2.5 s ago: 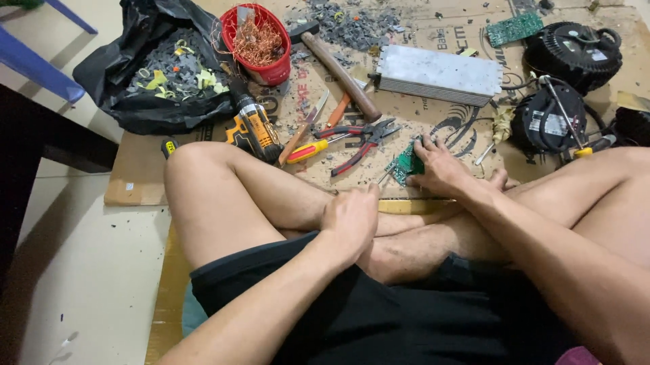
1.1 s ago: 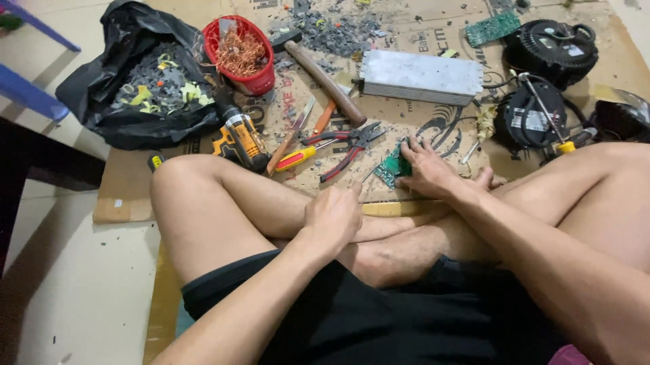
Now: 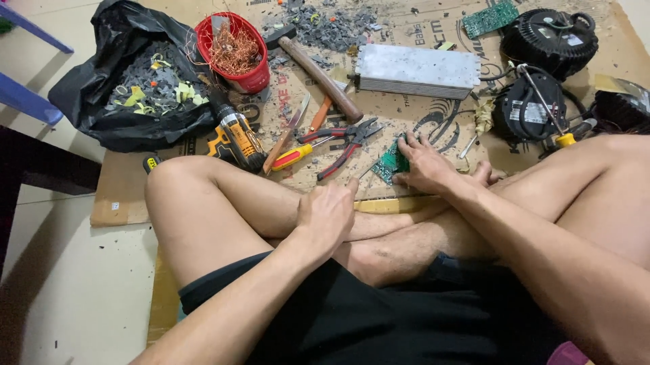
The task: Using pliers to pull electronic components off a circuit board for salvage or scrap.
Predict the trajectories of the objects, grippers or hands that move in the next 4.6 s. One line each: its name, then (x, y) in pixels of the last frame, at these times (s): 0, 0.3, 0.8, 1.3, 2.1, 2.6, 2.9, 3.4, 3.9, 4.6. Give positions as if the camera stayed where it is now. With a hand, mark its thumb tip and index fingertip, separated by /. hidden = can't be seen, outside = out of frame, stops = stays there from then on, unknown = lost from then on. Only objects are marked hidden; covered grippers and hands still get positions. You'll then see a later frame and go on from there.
small green circuit board: (393, 161) (393, 162) (391, 162) (402, 149) (384, 168) (384, 168) (384, 168) (395, 158) stops
blue-handled flat screwdriver: (362, 176) (364, 179) (363, 181) (354, 178) (350, 188) (350, 188) (350, 187) (355, 184) (367, 187) hidden
left hand: (342, 199)/(353, 188) (350, 199)/(359, 189) (356, 196)/(362, 184) (345, 188)/(351, 181) (341, 203)/(351, 198) (342, 198)/(352, 191) (343, 199)/(351, 190) (343, 199)/(346, 202) (351, 208)/(355, 205) (367, 198)/(365, 202)
right hand: (394, 181)/(400, 142) (393, 185)/(400, 144) (394, 184)/(401, 142) (384, 168)/(385, 161) (388, 170)/(378, 164) (388, 173)/(379, 164) (391, 165)/(377, 155) (392, 173)/(404, 148) stops

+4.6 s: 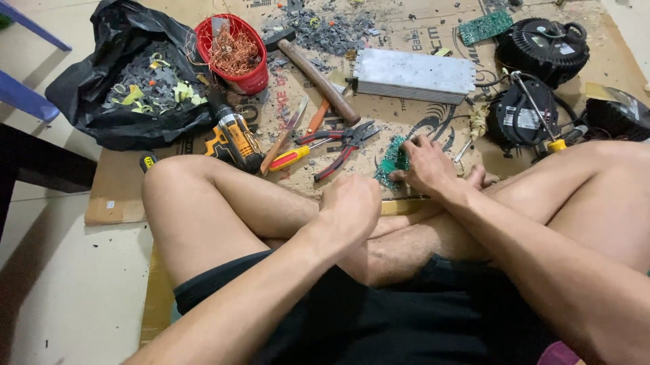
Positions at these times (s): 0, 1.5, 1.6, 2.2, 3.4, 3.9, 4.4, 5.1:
small green circuit board: (393, 160) (395, 160) (405, 152) (400, 157) (406, 159) (405, 158) (404, 158) (402, 164)
blue-handled flat screwdriver: hidden hidden (365, 181) (376, 185) (374, 182) (377, 183) (378, 183) (378, 189)
left hand: (367, 199)/(365, 204) (354, 199)/(364, 187) (352, 198)/(360, 184) (359, 204)/(370, 201) (357, 200)/(365, 201) (363, 202)/(367, 204) (363, 205)/(366, 204) (367, 212)/(364, 211)
right hand: (393, 179)/(403, 152) (388, 180)/(390, 159) (388, 185)/(388, 164) (391, 175)/(394, 167) (401, 182)/(411, 151) (405, 184)/(408, 151) (400, 186)/(407, 151) (398, 197)/(407, 157)

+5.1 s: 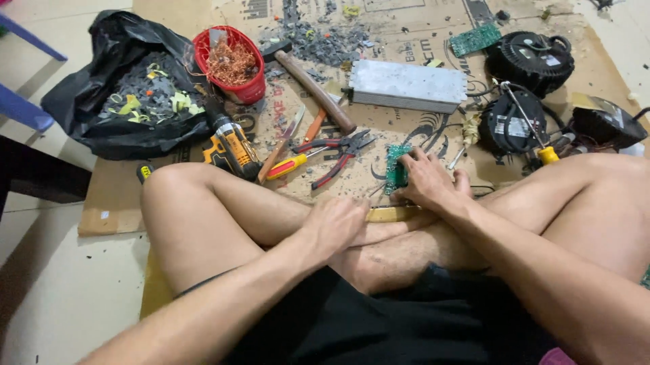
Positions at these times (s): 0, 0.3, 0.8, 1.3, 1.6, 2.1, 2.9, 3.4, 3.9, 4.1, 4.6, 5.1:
blue-handled flat screwdriver: (373, 194) (378, 193) (385, 191) (385, 192) (393, 192) (403, 185) (404, 186) (401, 189) stops
left hand: (362, 217)/(359, 216) (409, 223)/(387, 210) (371, 217)/(371, 209) (378, 200)/(383, 208) (379, 217)/(386, 207) (397, 216)/(384, 217) (394, 217)/(401, 200) (387, 212)/(393, 204) (386, 213)/(393, 205) (386, 215)/(393, 206) (383, 211)/(391, 202) (387, 209)/(393, 209)
right hand: (392, 201)/(401, 162) (394, 192)/(396, 154) (398, 193)/(404, 154) (413, 188)/(403, 154) (413, 189)/(403, 155) (413, 185)/(405, 151) (411, 191)/(403, 155) (410, 192)/(401, 152) (408, 196)/(401, 155) (409, 194)/(401, 155) stops

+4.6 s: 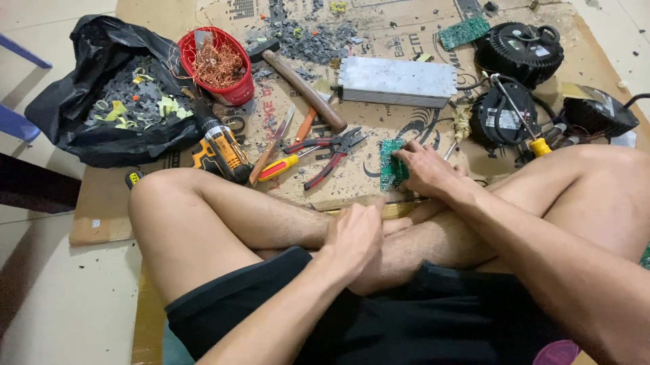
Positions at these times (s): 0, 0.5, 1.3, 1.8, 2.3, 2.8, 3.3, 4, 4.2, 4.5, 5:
small green circuit board: (393, 164) (392, 163) (391, 159) (374, 158) (377, 156) (401, 153) (405, 160) (401, 185) (403, 186) (397, 185) (399, 178)
blue-handled flat screwdriver: (384, 196) (388, 195) (373, 189) (365, 186) (348, 179) (397, 146) stops
red and black pliers: (333, 149) (333, 149) (333, 149) (333, 149) (333, 149) (333, 149) (345, 149) (347, 151) (342, 157) (354, 149) (360, 161)
left hand: (375, 214)/(383, 205) (379, 211)/(386, 212) (383, 219)/(377, 212) (355, 209)/(361, 201) (344, 199)/(354, 180) (317, 155)/(312, 147) (315, 158)/(314, 153) (340, 169)/(322, 155) (326, 167)/(318, 162) (334, 164)/(333, 152) (341, 175)/(341, 156)
right hand: (401, 196)/(393, 155) (401, 191)/(392, 153) (393, 186)/(392, 152) (380, 176)/(379, 145) (381, 166)/(393, 152) (390, 162)/(398, 153) (401, 160)/(389, 159) (378, 159)/(392, 190) (408, 146)/(392, 184) (427, 136)/(387, 170) (417, 131)/(388, 161)

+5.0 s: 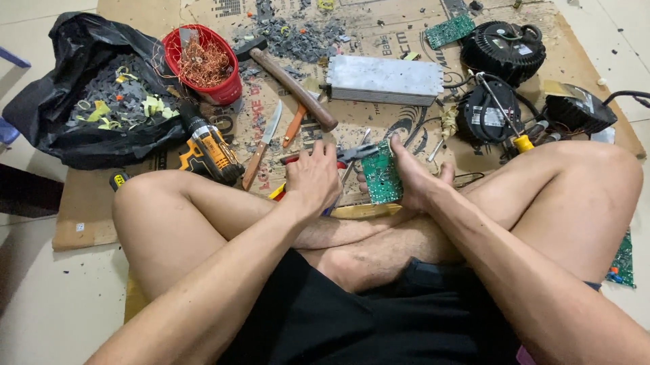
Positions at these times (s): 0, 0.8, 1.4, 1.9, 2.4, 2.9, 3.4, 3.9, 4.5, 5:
small green circuit board: (382, 173) (383, 172) (379, 183) (377, 189) (373, 190) (372, 190) (372, 186) (367, 201) (360, 185) (368, 172)
red and black pliers: (339, 157) (345, 154) (325, 152) stops
left hand: (325, 171)/(325, 152) (336, 174)/(330, 165) (362, 156)/(363, 158) (357, 163)/(357, 162) (359, 167)/(358, 170) (358, 165)/(352, 171) (356, 161)/(352, 171) (351, 171)/(350, 181) (335, 184)/(337, 177) (335, 174)/(340, 173)
right hand: (399, 126)/(372, 157) (367, 149)/(378, 158) (368, 151)/(373, 164) (369, 163)/(369, 169) (373, 161)/(367, 174) (372, 158)/(364, 171) (372, 159)/(373, 167) (360, 180)/(356, 174) (360, 183)/(362, 165) (366, 177)/(373, 162)

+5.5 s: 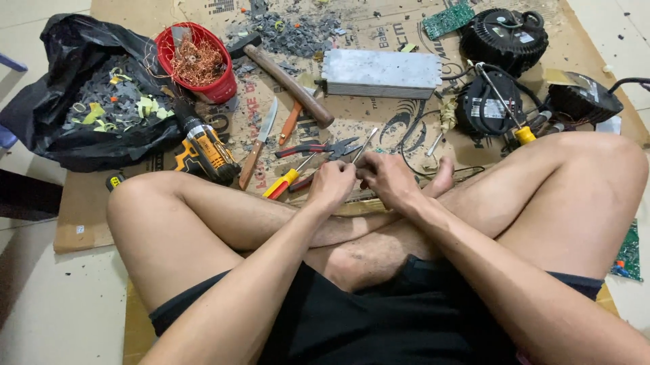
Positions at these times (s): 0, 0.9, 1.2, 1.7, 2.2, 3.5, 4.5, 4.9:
small green circuit board: (375, 174) (385, 185) stops
blue-handled flat screwdriver: (360, 153) (374, 155) (380, 159) (348, 171) (355, 150) (314, 132) stops
round black driver with yellow tape: (583, 98) (600, 93) (622, 89) (607, 54) (593, 21) (283, 133) (264, 136) (300, 140)
silver rectangular power supply: (383, 72) (383, 72) (383, 72) (383, 72) (383, 72) (428, 56) stops
wooden-handled hammer: (283, 78) (283, 78) (283, 78) (283, 78) (283, 78) (283, 78) (412, 47) (492, 53)
left hand: (352, 168)/(353, 180) (350, 175)/(348, 188) (363, 182)/(354, 184) (328, 191)/(326, 183) (354, 156)/(342, 160) (277, 141)/(294, 149) (254, 145)/(279, 148) (290, 144)/(312, 158)
right hand: (360, 172)/(356, 172) (583, 89)/(568, 85) (575, 107)/(578, 130) unknown

